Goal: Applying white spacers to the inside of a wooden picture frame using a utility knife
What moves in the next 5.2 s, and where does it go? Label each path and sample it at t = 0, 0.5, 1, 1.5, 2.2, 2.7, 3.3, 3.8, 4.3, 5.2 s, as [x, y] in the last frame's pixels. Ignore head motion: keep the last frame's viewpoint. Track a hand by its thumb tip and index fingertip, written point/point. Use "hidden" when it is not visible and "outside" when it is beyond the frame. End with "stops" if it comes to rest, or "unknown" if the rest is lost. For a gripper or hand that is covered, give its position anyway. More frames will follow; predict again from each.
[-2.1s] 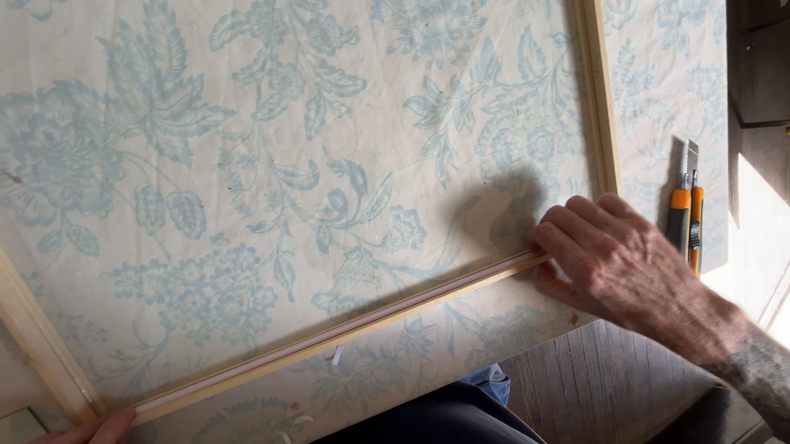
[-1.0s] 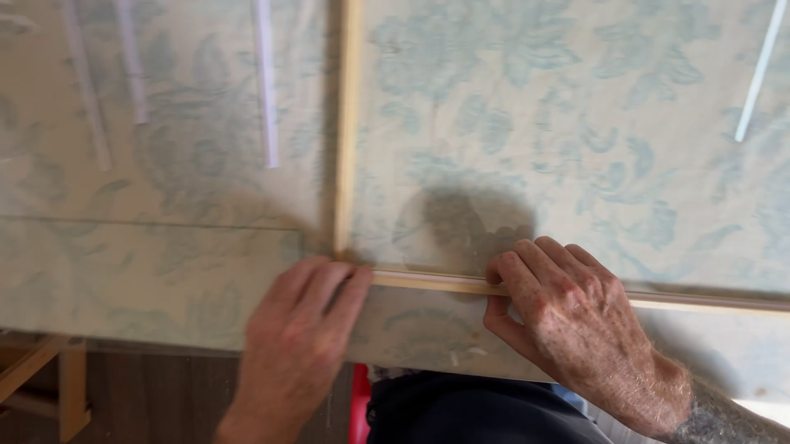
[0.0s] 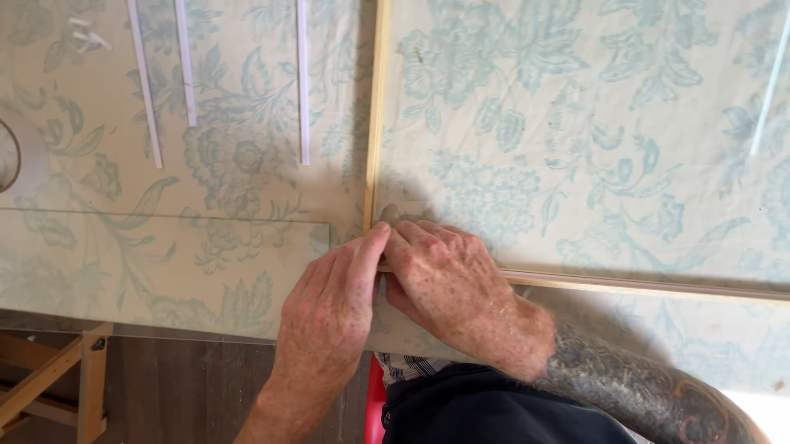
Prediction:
wooden picture frame: [630, 86] [630, 86] [630, 86] [630, 86] [630, 86] [630, 86] [640, 135] outside outside [689, 26]
left hand: [367, 268]/[382, 232] [389, 288]/[398, 260] [390, 267]/[383, 263] [373, 272]/[363, 261] [537, 291]/[547, 289] outside/[656, 357] [700, 372]/[639, 291] outside/[674, 300] [761, 123]/[617, 33] [518, 30]/outside
right hand: [399, 270]/[392, 257] [458, 281]/[475, 277] [749, 318]/[743, 308] outside [642, 310]/[650, 298] outside outside outside unknown

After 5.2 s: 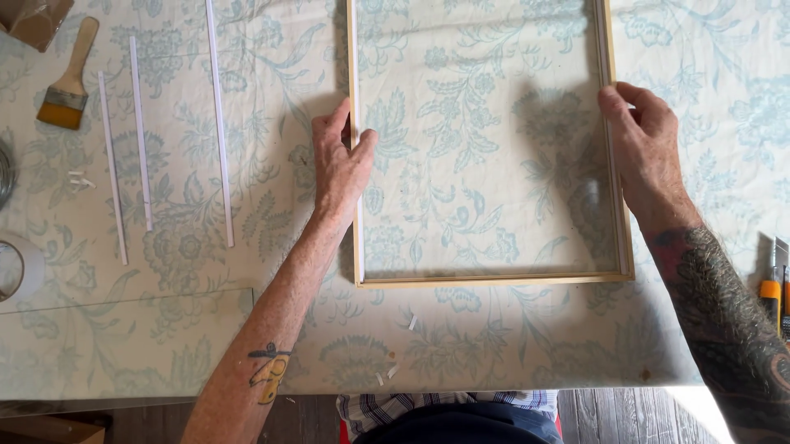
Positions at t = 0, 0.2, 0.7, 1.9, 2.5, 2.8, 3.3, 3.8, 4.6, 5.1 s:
wooden picture frame: [484, 111] [485, 112] [481, 138] stops
long white spacer strip: [220, 113] [220, 113] [220, 113] [220, 113] [220, 113] [220, 113] [220, 113] [215, 89] [268, 106] [635, 400]
small white spacer scraps: [394, 365] [394, 365] [394, 365] [378, 346] [73, 252] [59, 172] [68, 190] stops
left hand: [368, 132]/[347, 102] [371, 137]/[351, 107] [367, 376]/[368, 363] [372, 370]/[381, 355] [109, 239]/[118, 240] [60, 172]/[65, 169] [68, 168]/[58, 177] [226, 162]/[219, 164] [201, 296]/[218, 288] outside
right hand: [608, 90]/[609, 86] [602, 95]/[611, 90] [485, 390]/[464, 359] outside outside [471, 421]/[446, 411] [460, 407]/[445, 397] [452, 435]/[438, 411] [507, 354]/[499, 320] [606, 397]/[604, 381]

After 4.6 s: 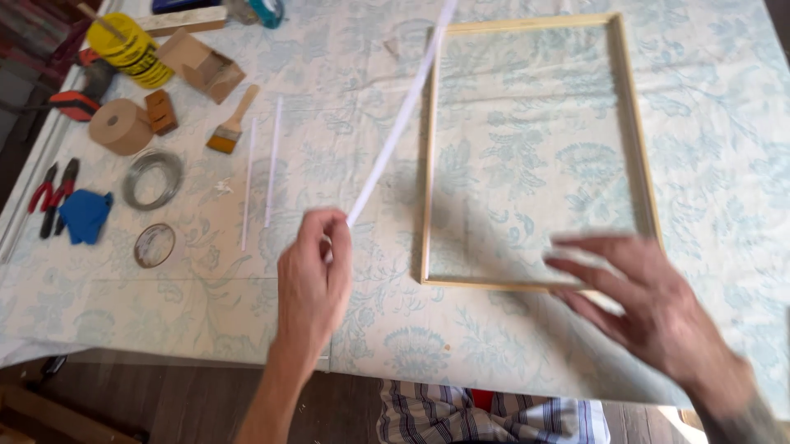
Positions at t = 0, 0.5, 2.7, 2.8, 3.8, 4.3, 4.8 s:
long white spacer strip: [405, 111] [650, 277] hidden [655, 295] [626, 311] [673, 313] [698, 419]
left hand: [341, 227]/[348, 229] [479, 349]/[474, 328] [436, 265]/[433, 239] [436, 267]/[436, 235] [428, 310]/[400, 257] [419, 315]/[394, 270] [421, 295]/[407, 267]
right hand: [557, 301]/[551, 266] [629, 281]/[626, 263] unknown

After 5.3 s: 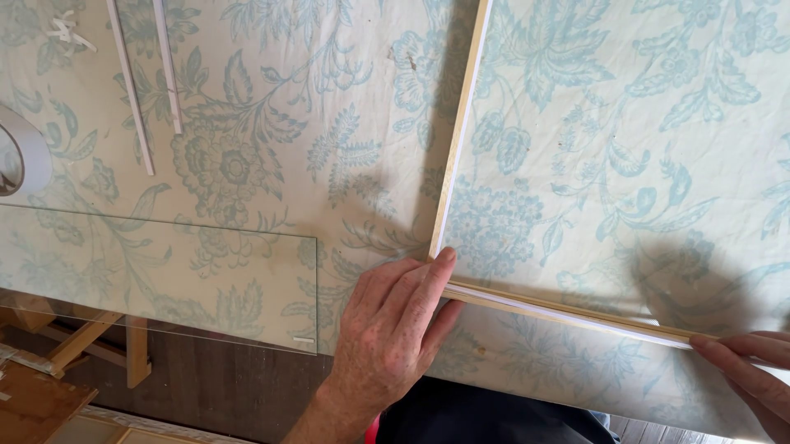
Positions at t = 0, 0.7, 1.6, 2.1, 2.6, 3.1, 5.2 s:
long white spacer strip: [685, 344] [702, 354] [703, 359] [789, 368] outside outside outside
left hand: [461, 293]/[447, 255] [449, 282]/[436, 275] [453, 298]/[466, 279] [472, 313]/[485, 300] [427, 303]/[448, 288] [712, 368]/[732, 353] outside
right hand: [727, 368]/[705, 335] [735, 374]/[702, 343] [715, 371]/[696, 341] [772, 400]/[721, 343] outside outside outside

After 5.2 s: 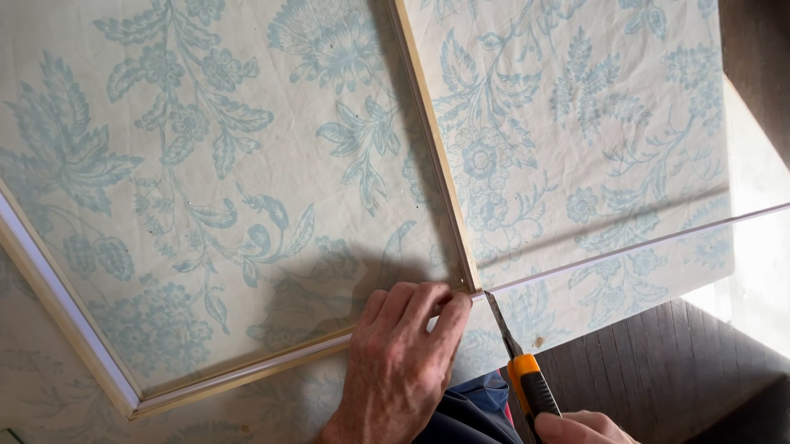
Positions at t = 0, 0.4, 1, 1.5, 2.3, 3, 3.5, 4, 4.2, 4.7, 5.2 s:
long white spacer strip: [512, 285] [508, 283] [517, 285] [511, 286] [510, 284] [506, 281] [511, 281] [501, 284] [503, 286] [518, 303] [581, 349]
large orange and black utility knife: [528, 377] [509, 375] [497, 369] [500, 371] [514, 372] [518, 365] [513, 365] [514, 364] [509, 361] [551, 385] [633, 424]
left hand: [460, 305]/[462, 304] [449, 300]/[462, 303] [460, 303]/[471, 301] [456, 307]/[472, 299] [445, 305]/[466, 301] [448, 306]/[465, 298] [445, 309]/[467, 296] [441, 303]/[459, 297] [447, 306]/[458, 297] [452, 318]/[456, 323] [507, 365]/[517, 370]
right hand: [557, 442]/[549, 436] outside/[507, 410] [502, 430]/[495, 399] [518, 440]/[498, 404] outside/[515, 406] [511, 417]/[490, 365] [511, 415]/[488, 362] outside/[515, 387] [518, 439]/[505, 389] outside/[575, 422] outside

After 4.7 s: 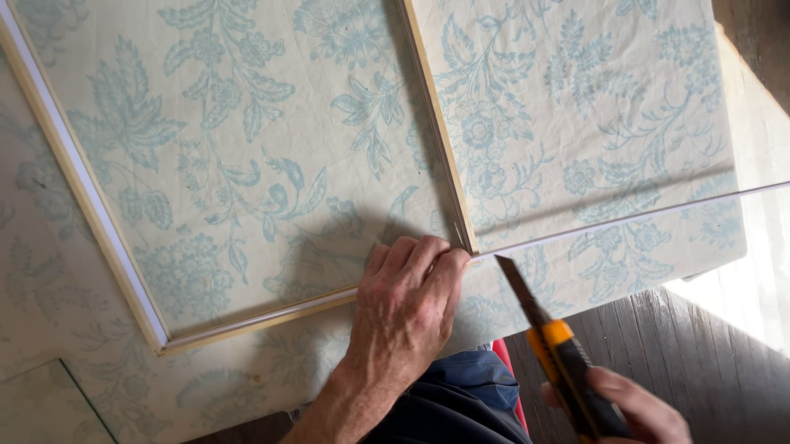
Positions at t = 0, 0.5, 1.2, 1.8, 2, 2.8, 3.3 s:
long white spacer strip: [518, 247] [581, 296] [547, 281] [542, 282] stops
large orange and black utility knife: [560, 353] [650, 396] [553, 385] [537, 370] [535, 368] [532, 366] [528, 366]
left hand: [456, 262]/[460, 267] [510, 311]/[519, 316] [488, 300]/[496, 300] [483, 301]/[495, 303] stops
right hand: [596, 442]/[583, 384] outside [561, 436]/[562, 409] [545, 425]/[549, 390] [543, 425]/[547, 391] [542, 423]/[547, 388] [531, 419]/[536, 375]

